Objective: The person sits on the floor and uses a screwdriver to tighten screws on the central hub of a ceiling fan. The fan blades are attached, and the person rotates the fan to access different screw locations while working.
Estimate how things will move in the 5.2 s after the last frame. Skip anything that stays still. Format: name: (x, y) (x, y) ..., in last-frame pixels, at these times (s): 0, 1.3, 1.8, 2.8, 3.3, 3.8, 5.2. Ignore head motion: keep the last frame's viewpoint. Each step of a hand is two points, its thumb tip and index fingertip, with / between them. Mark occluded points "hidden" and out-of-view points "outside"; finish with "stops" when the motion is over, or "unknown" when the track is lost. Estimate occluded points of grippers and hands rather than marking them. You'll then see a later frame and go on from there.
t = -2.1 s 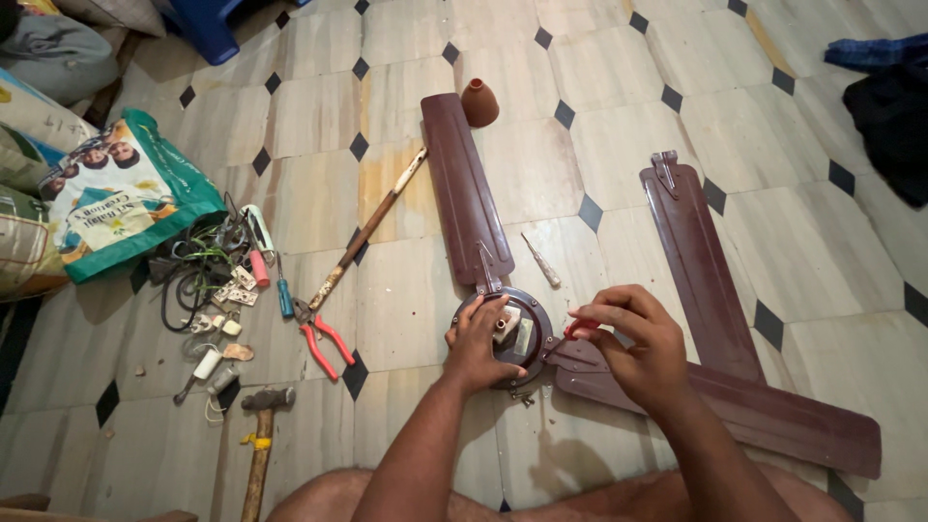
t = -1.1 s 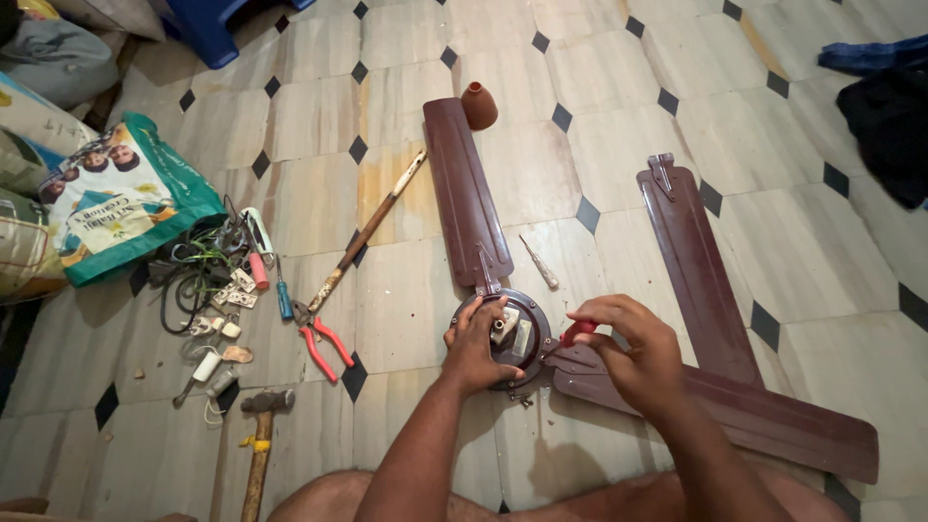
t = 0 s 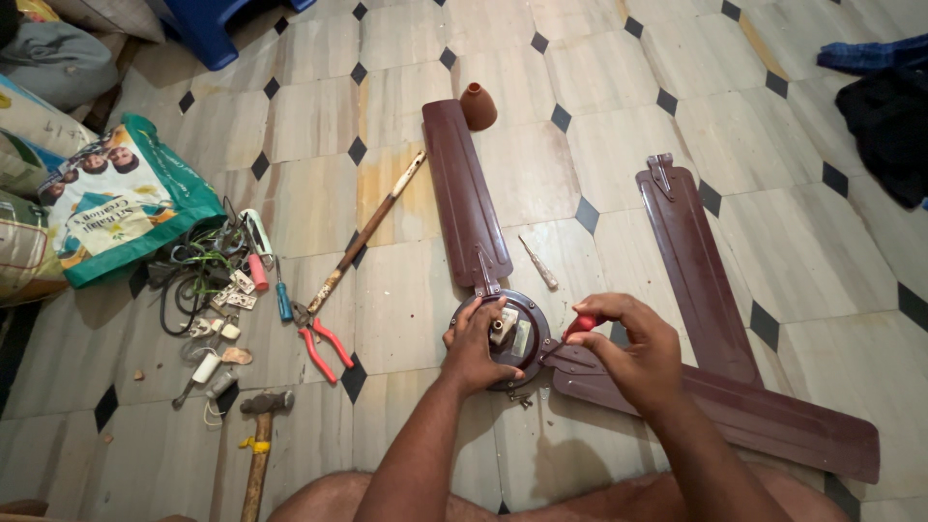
red-handled screwdriver: (571, 331) (566, 348) (573, 369) stops
left hand: (520, 384)/(503, 301) (512, 376)/(494, 311) (506, 380)/(493, 321) (480, 343)/(489, 316) (480, 345)/(489, 322) (480, 361)/(489, 323) (481, 349)/(490, 318)
right hand: (574, 337)/(582, 311) (574, 354)/(568, 328) (586, 377)/(584, 357) (590, 374)/(592, 352) (572, 372)/(584, 344) (579, 371)/(574, 343) (571, 373)/(574, 348)

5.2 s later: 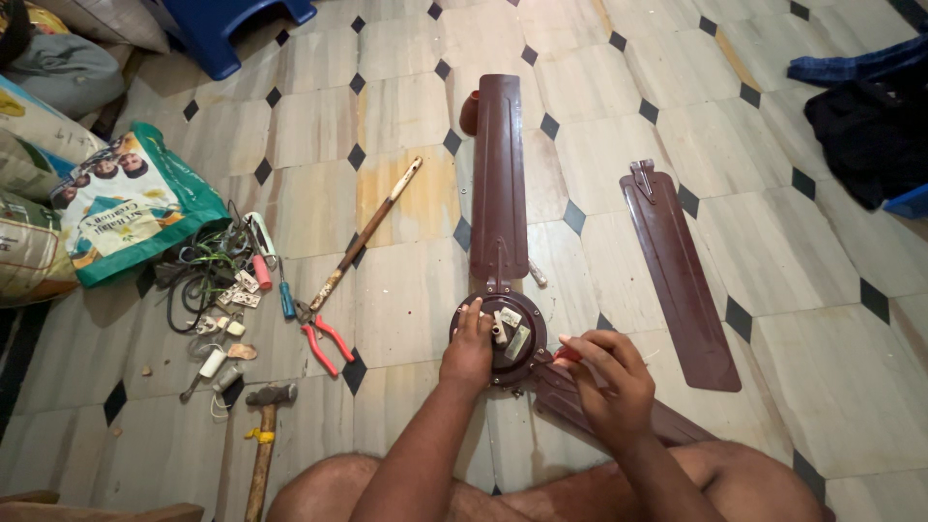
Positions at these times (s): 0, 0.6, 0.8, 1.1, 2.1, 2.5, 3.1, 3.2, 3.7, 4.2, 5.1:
left hand: (479, 345)/(487, 315) (479, 350)/(487, 315) (478, 361)/(485, 319) (478, 365)/(484, 319) (482, 381)/(486, 319) (482, 382)/(484, 318) (484, 383)/(485, 318) (483, 380)/(486, 314) (483, 383)/(483, 317) (484, 384)/(482, 318) (486, 375)/(486, 315)

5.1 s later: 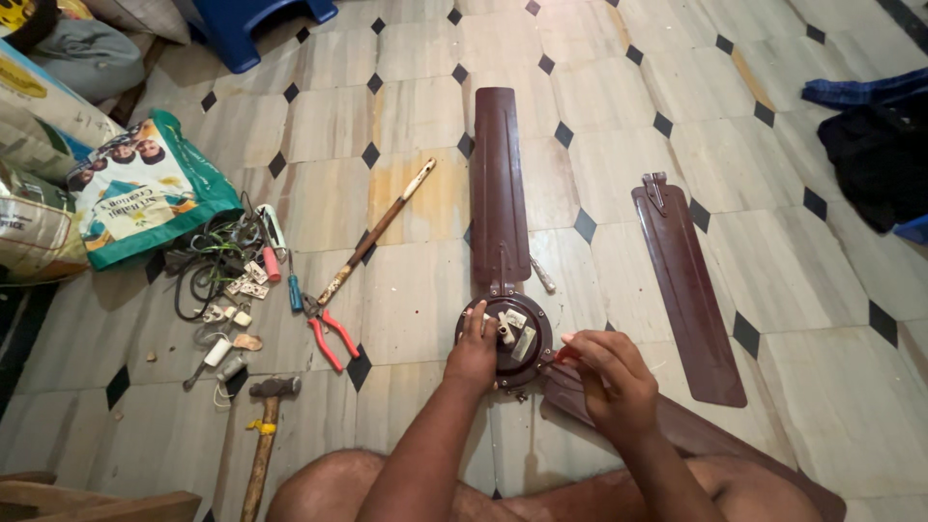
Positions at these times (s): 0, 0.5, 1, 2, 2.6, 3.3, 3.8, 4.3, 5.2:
red-handled screwdriver: (564, 354) (565, 353) (565, 347) (569, 343) (570, 338) (604, 330) (587, 338) (582, 346) (577, 349)
right hand: (575, 355)/(569, 339) (566, 358)/(565, 340) (573, 354)/(568, 334) (569, 347)/(572, 327) (560, 351)/(577, 316) (613, 325)/(637, 306) (586, 337)/(603, 319) (579, 344)/(593, 328) (573, 351)/(585, 333)

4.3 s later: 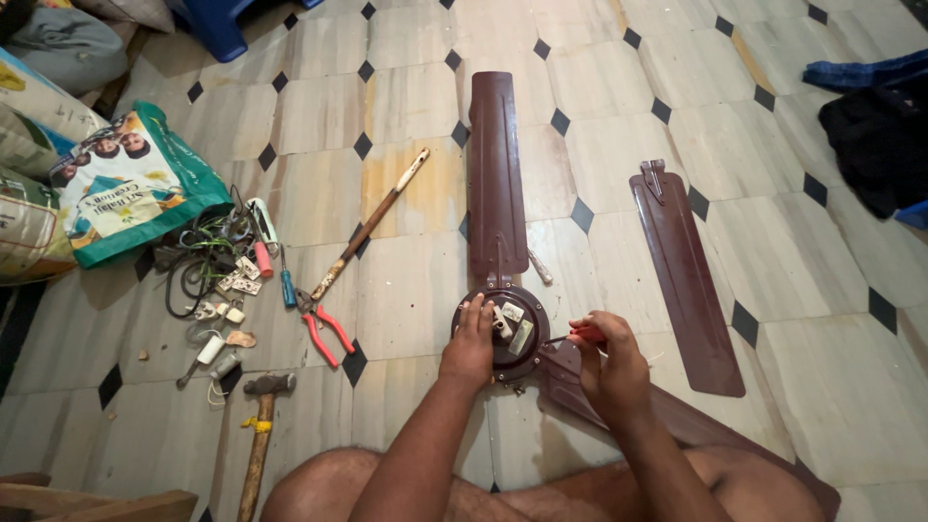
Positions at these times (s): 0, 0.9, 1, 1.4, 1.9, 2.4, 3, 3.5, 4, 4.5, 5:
right hand: (576, 334)/(589, 318) (569, 342)/(581, 324) (568, 343)/(580, 324) (569, 335)/(575, 326) (569, 329)/(565, 320) (573, 337)/(574, 315) (569, 334)/(564, 319) (562, 343)/(566, 318) (577, 334)/(564, 324) (566, 340)/(571, 321) (570, 339)/(574, 323)

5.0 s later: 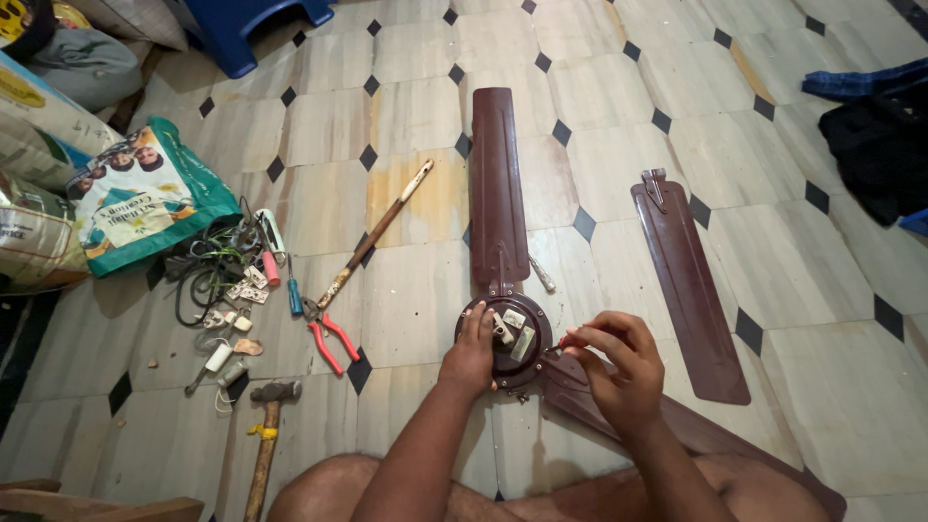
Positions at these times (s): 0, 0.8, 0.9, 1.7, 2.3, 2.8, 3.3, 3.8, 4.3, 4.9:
right hand: (571, 347)/(575, 332) (575, 348)/(580, 335) (581, 348)/(582, 331) (572, 348)/(580, 329) (567, 347)/(572, 329) (576, 342)/(584, 324) (573, 343)/(580, 321) (574, 339)/(591, 318) (567, 344)/(584, 325) (584, 338)/(584, 316)

